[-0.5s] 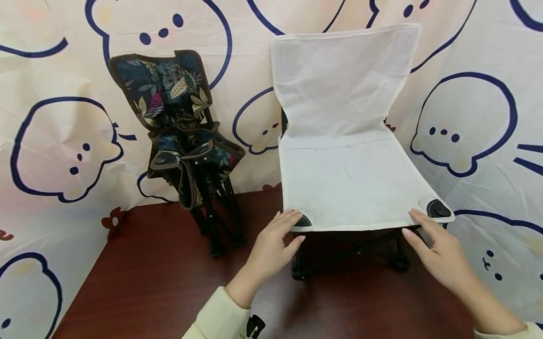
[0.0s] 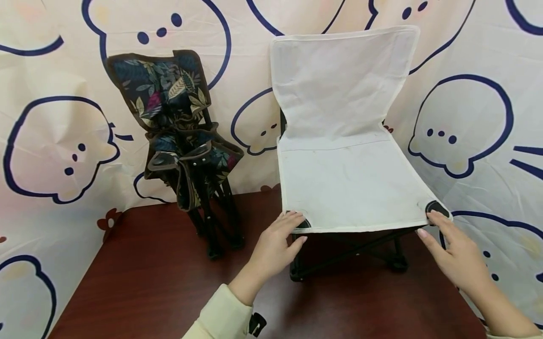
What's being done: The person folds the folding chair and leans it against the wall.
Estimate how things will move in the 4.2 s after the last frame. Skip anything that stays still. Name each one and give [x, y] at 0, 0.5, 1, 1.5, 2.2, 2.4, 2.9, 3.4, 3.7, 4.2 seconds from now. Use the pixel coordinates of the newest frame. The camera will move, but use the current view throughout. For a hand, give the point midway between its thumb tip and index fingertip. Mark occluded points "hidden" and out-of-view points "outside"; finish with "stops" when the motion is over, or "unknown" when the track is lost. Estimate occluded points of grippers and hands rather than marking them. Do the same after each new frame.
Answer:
left hand: [299, 228] [298, 226] [294, 228] [295, 229] [296, 228] [297, 227] [299, 224] [298, 222] [299, 220] [301, 217]
right hand: [419, 221] [431, 218] [427, 218] [429, 216] [429, 216] [429, 214] [430, 211] [426, 208] stops

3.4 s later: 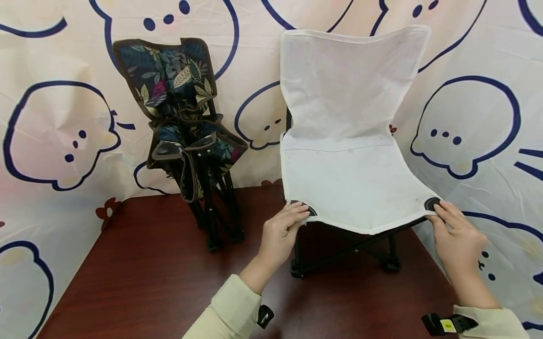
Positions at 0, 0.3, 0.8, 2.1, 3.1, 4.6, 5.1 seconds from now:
left hand: [302, 217] [303, 215] [305, 213] [311, 203] [313, 196] [320, 187] [323, 185]
right hand: [429, 207] [427, 207] [426, 205] [414, 192] [404, 187] [382, 178] [375, 175]

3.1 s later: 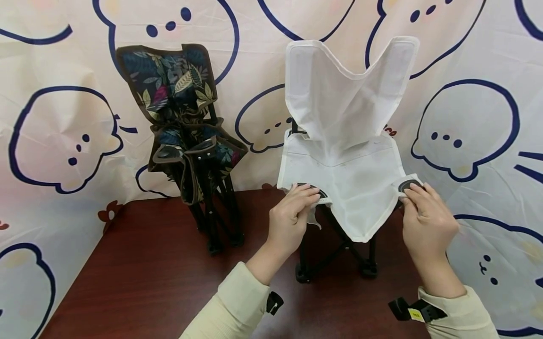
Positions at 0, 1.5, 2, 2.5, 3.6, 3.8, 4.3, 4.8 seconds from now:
left hand: [312, 199] [318, 190] [321, 188] [323, 185] [325, 181] stops
right hand: [403, 189] [380, 180] [373, 177] [365, 177] [350, 173] stops

